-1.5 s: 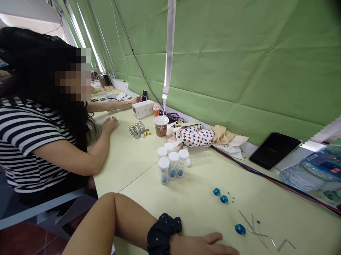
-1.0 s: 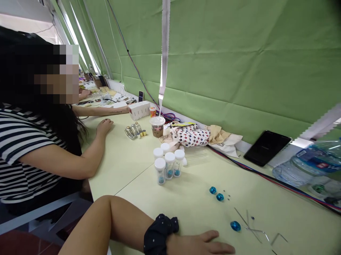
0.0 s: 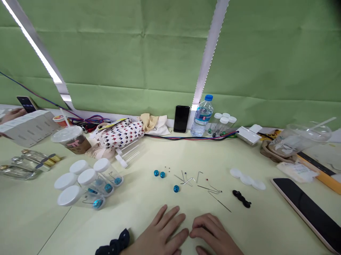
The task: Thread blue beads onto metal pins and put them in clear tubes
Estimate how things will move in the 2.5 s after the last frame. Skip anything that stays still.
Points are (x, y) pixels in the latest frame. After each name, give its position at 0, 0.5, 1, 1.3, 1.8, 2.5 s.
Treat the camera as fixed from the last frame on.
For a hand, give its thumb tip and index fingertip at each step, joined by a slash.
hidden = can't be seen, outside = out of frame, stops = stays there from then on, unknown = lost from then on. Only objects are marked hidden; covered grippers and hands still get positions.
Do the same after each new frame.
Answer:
left hand: (178, 246)/(188, 232) (179, 244)/(188, 231) (177, 247)/(188, 235) (177, 254)/(190, 240) (180, 253)/(189, 236) (174, 247)/(190, 238)
right hand: (201, 242)/(195, 240) (199, 243)/(195, 239) (204, 209)/(195, 201) (189, 141)/(185, 127) (180, 133)/(185, 123) (181, 136)/(181, 135)

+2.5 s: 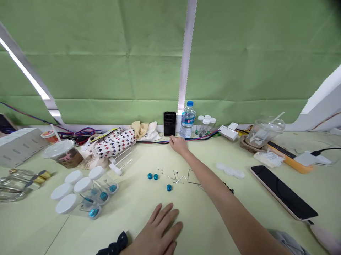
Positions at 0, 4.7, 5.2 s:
right hand: (171, 140)/(171, 139) (168, 134)/(168, 133) (168, 133)/(168, 134)

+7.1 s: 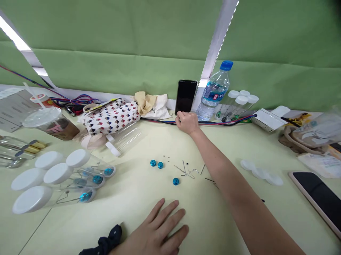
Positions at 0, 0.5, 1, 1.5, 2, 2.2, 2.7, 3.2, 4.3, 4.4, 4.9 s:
left hand: (174, 241)/(188, 229) (176, 242)/(188, 229) (176, 243)/(188, 230) (175, 243)/(188, 230) (173, 245)/(188, 236) (172, 250)/(188, 239) outside/(186, 242) (171, 251)/(188, 240) outside/(201, 253) (185, 244)/(194, 237) (183, 197)/(185, 187)
right hand: (179, 117)/(179, 118) (178, 118)/(179, 119) (179, 117)/(179, 117) (182, 115)/(182, 115) (183, 117)/(184, 117) (183, 119)/(183, 119) (184, 120)/(183, 121) (184, 119)/(184, 120) (230, 218)/(222, 214) (232, 214)/(224, 209) (236, 199)/(233, 195)

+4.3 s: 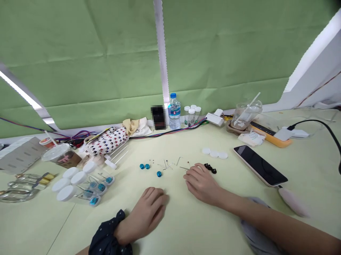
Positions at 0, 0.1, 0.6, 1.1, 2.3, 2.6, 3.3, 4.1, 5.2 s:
shiny blue bead: (159, 174) (159, 174) (160, 175) (161, 172) (159, 180) (160, 177) (161, 179) (163, 192) (160, 177)
thin metal pin: hidden hidden hidden hidden hidden hidden (168, 180) (165, 190) (157, 168)
left hand: (163, 207)/(171, 202) (162, 200)/(168, 197) (161, 178)/(162, 173) (162, 179)/(163, 172) (162, 189)/(158, 183) (159, 185)/(160, 180) (162, 189)/(162, 181) (165, 190)/(169, 192) (157, 175)/(163, 175)
right hand: (189, 181)/(185, 181) (190, 179)/(187, 178) (195, 172)/(194, 171) (194, 165)/(191, 165) (169, 170)/(170, 171) (175, 170)/(172, 172) (177, 176)/(173, 178) (167, 184)/(163, 174) (201, 160)/(198, 159)

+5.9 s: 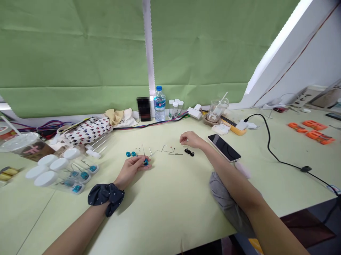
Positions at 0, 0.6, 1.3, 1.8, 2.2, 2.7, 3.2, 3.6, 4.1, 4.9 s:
shiny blue bead: (146, 162) (148, 168) (148, 175) (147, 174) (147, 173) (147, 174) (147, 173) (145, 165) (151, 162) (149, 165)
thin metal pin: (144, 152) (149, 160) (153, 164) (152, 163) (152, 163) (152, 163) (151, 163) (145, 155) (149, 153) (149, 156)
left hand: (145, 158)/(150, 159) (149, 163)/(152, 165) (151, 170)/(154, 173) (150, 170)/(153, 173) (150, 170)/(153, 173) (150, 169)/(154, 172) (149, 167)/(153, 171) (145, 160)/(150, 162) (150, 165)/(153, 158) (153, 170)/(152, 163)
right hand: (183, 144)/(182, 144) (165, 152)/(163, 151) (152, 149)/(151, 149) (140, 149)/(135, 148) (139, 149)/(134, 149) (139, 149)/(134, 150) (138, 147)/(134, 149) (161, 145)/(157, 146) (160, 159)/(154, 159) (156, 163)/(150, 165)

